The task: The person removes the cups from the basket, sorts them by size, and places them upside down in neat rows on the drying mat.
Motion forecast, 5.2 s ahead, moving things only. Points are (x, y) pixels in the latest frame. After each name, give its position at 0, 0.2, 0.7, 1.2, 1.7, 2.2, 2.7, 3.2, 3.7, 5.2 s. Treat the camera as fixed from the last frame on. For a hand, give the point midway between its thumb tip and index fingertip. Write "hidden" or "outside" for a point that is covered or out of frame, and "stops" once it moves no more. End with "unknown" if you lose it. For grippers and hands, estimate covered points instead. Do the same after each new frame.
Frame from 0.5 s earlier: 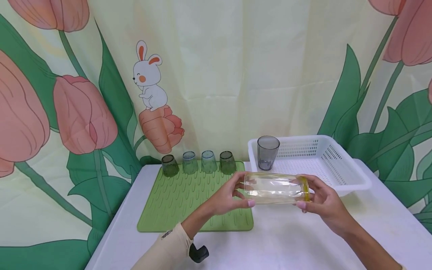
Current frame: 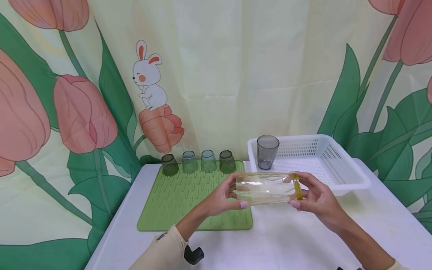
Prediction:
tall yellow cup: (268, 188) (262, 188) (245, 189) (231, 186) (222, 184) (208, 179) (193, 182) (178, 178) (170, 175) (161, 176)
left hand: (250, 188) (245, 189) (228, 194) (203, 205) (170, 212) (158, 216) stops
right hand: (293, 188) (287, 186) (265, 180) (243, 176) (229, 173) (210, 168) (193, 167) (177, 165) (167, 162) (166, 169)

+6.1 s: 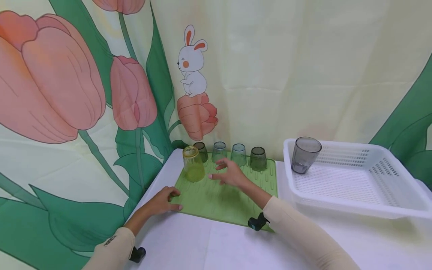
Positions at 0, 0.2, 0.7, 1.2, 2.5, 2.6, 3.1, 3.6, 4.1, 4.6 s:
left hand: (183, 202) (182, 202) (191, 196) (215, 193) (264, 177) (266, 176) (276, 170) (286, 158) (294, 151) (300, 148)
right hand: (214, 170) (217, 176) (234, 188) (254, 194) (317, 142) (317, 142) (314, 149) (312, 152) stops

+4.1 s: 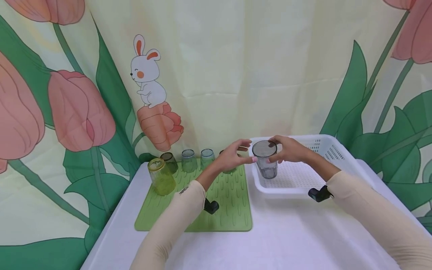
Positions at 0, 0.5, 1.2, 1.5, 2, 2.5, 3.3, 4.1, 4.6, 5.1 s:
tall gray cup: (266, 159) (264, 156) (262, 167) (260, 172) (259, 171) (260, 170) (255, 173) (259, 179) (255, 184) (246, 186)
left hand: (257, 150) (261, 147) (265, 157) (263, 160) (262, 160) (262, 159) (247, 163) (242, 183) (245, 198) (241, 202)
right hand: (270, 152) (269, 149) (270, 158) (270, 163) (266, 179) (256, 196) (267, 193) (282, 178) (272, 175) (258, 173)

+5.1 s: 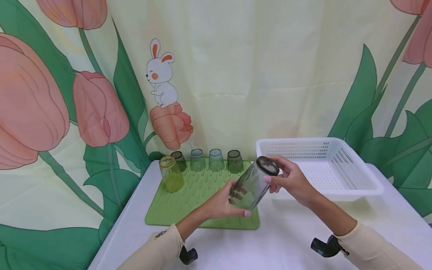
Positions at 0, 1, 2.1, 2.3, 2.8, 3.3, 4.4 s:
tall gray cup: (254, 184) (226, 172) (203, 164) (200, 165) (196, 167) stops
left hand: (249, 199) (187, 211) (167, 212) (167, 213) (167, 212) (167, 212) (173, 209)
right hand: (266, 172) (229, 160) (202, 154) (201, 154) (197, 157) (197, 158) (220, 164)

